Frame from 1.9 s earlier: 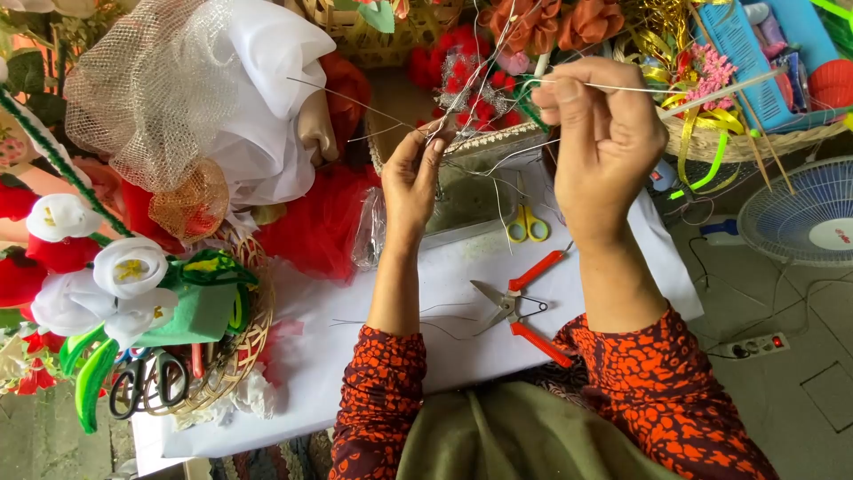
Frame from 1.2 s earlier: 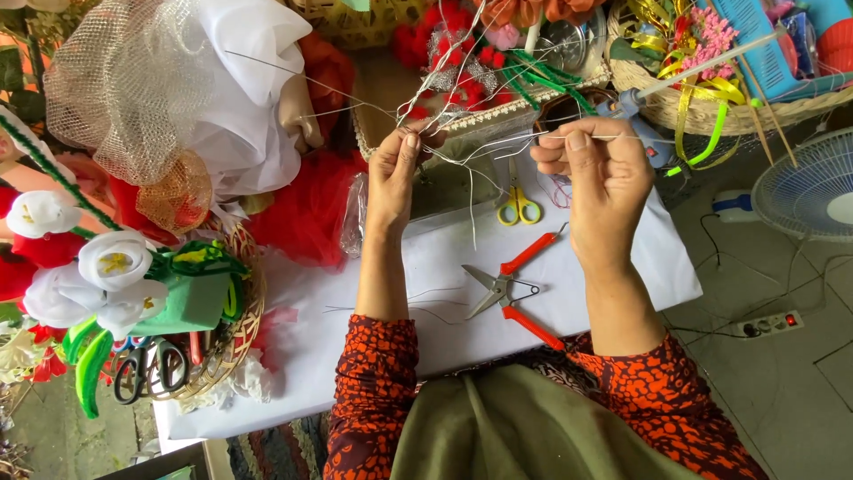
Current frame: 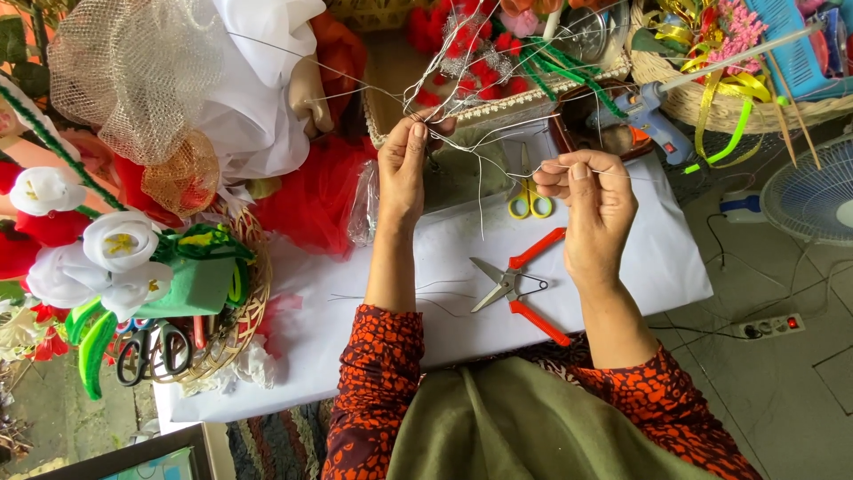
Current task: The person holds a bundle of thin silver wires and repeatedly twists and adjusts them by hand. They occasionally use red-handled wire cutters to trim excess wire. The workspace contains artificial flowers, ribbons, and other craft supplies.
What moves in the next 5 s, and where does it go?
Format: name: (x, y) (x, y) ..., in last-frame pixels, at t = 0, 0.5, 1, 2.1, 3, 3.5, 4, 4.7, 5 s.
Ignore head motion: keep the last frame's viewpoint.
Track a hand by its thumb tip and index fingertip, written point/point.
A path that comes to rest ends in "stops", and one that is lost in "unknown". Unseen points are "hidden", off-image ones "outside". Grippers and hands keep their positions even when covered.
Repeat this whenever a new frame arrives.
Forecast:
single thin silver wire: (549, 171) (569, 172) (596, 136) (568, 168) (559, 96) (565, 72) (548, 99) (530, 122) (518, 123)
left hand: (419, 124)/(436, 111) (421, 123)/(437, 106) (412, 128)/(428, 122) (411, 126)/(423, 125) (413, 129)/(428, 122) (412, 131)/(424, 130) (410, 133)/(424, 123) stops
right hand: (582, 164)/(567, 160) (603, 162)/(585, 159) (589, 139)/(568, 135) (566, 179)/(544, 176) (555, 87)/(545, 94) (551, 67)/(549, 69) (537, 90)/(531, 95) (532, 91)/(526, 99) (526, 96)/(521, 107)

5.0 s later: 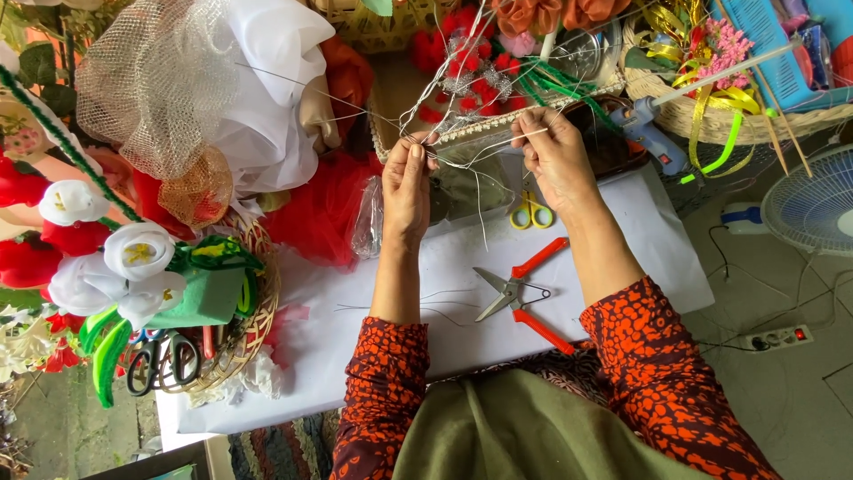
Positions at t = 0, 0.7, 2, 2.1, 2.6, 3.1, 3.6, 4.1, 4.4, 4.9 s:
branching bundle of silver wires: (425, 143) (429, 133) (439, 129) (438, 129) stops
single thin silver wire: (517, 137) (574, 183) (538, 172) (537, 154) (505, 131) (494, 189) (496, 206) (507, 210) (504, 214) (500, 225)
left hand: (417, 147)/(429, 134) (420, 137)/(432, 126) (430, 139)/(437, 127) (430, 141)/(431, 124) (412, 157)/(413, 142) (459, 218)/(461, 210) (472, 240)/(474, 231) (485, 254)/(489, 250) (484, 258)/(491, 250) (483, 261)/(494, 254)
right hand: (524, 111)/(519, 122) (572, 164)/(548, 178) (531, 168)/(503, 176) (516, 149)/(496, 167) (471, 130)/(462, 147) (467, 196)/(468, 197) (474, 209)/(475, 219) (482, 221)/(484, 234) (480, 227)/(483, 235) (483, 233)/(484, 242)

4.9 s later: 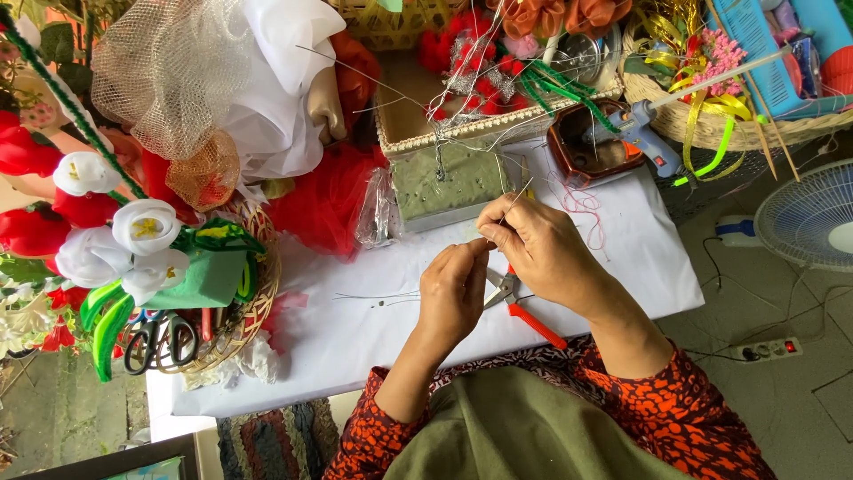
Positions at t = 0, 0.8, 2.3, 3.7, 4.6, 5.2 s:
branching bundle of silver wires: (441, 127) (441, 127) (441, 127) (435, 110) stops
single thin silver wire: (501, 217) (496, 212) (491, 206) (448, 34) (442, 57) (443, 65)
left hand: (483, 253)/(494, 246) (477, 281)/(488, 276) (482, 267)/(490, 276) (435, 130)/(426, 106) (433, 130)/(431, 120) (433, 132)/(431, 121)
right hand: (485, 223)/(485, 232) (480, 225)/(489, 250) (484, 207)/(482, 230) (439, 48)/(436, 62) (446, 49)/(442, 66) (437, 63)/(439, 79)

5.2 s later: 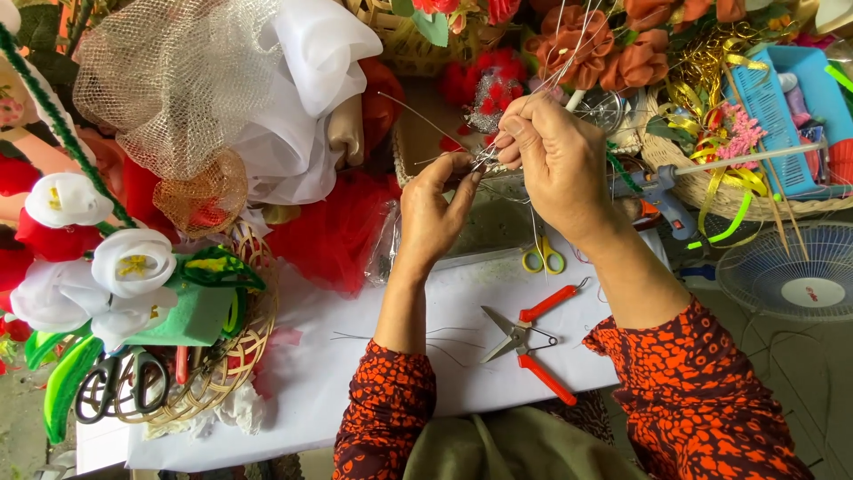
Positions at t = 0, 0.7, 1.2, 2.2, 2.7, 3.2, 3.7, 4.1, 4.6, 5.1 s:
single thin silver wire: (513, 117) (482, 106) (476, 75) (448, 106) (488, 87) (493, 105) (496, 93) (487, 109) (492, 107) (488, 116)
right hand: (509, 115)/(504, 131) (477, 120)/(488, 128) (472, 97)/(494, 113) (461, 123)/(480, 130) (484, 99)/(496, 121) (490, 118)/(490, 133) (486, 109)/(495, 128) (484, 121)/(497, 141) (487, 120)/(491, 132) (481, 128)/(484, 137)

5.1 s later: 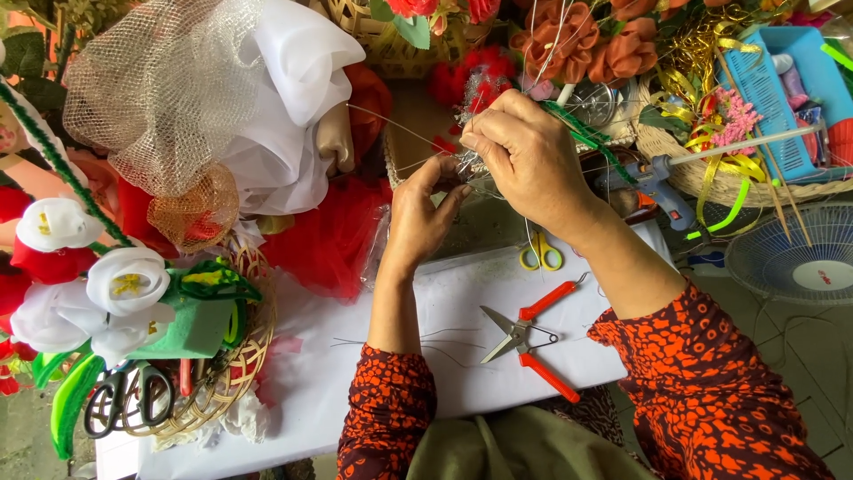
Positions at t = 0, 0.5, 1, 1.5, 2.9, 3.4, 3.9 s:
single thin silver wire: (471, 117) (459, 132) (464, 124) (463, 130) (496, 110) (480, 114) (475, 93)
right hand: (464, 130)/(468, 138) (457, 143)/(466, 149) (458, 142)/(464, 143) (460, 139)/(469, 142) (490, 112)/(490, 126) (474, 125)/(484, 135) (470, 109)/(480, 117)

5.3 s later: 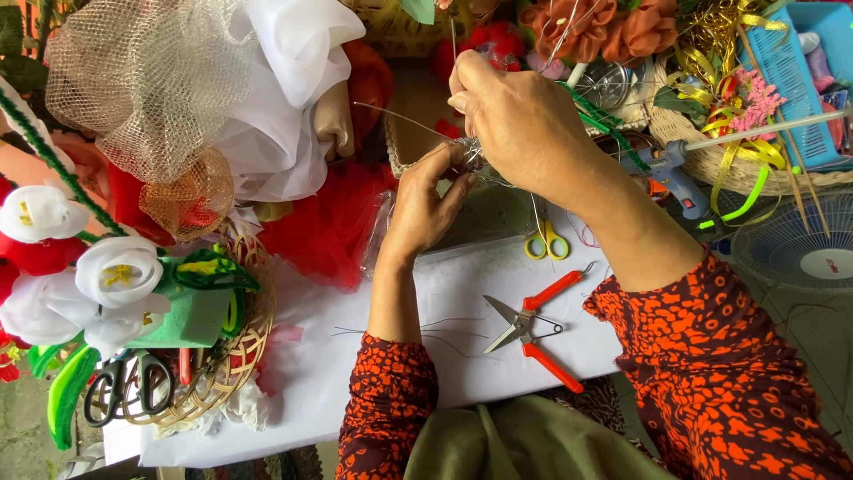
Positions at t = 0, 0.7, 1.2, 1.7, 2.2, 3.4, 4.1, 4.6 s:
single thin silver wire: (454, 69) (482, 106) (474, 106) (490, 82) (497, 106) (470, 83) (466, 90) (464, 102)
right hand: (457, 97)/(465, 99) (474, 114)/(476, 122) (468, 119)/(474, 124) (480, 98)/(481, 106) (490, 116)/(488, 116) (472, 102)/(477, 104) (476, 107)/(475, 111) (479, 116)/(473, 116)

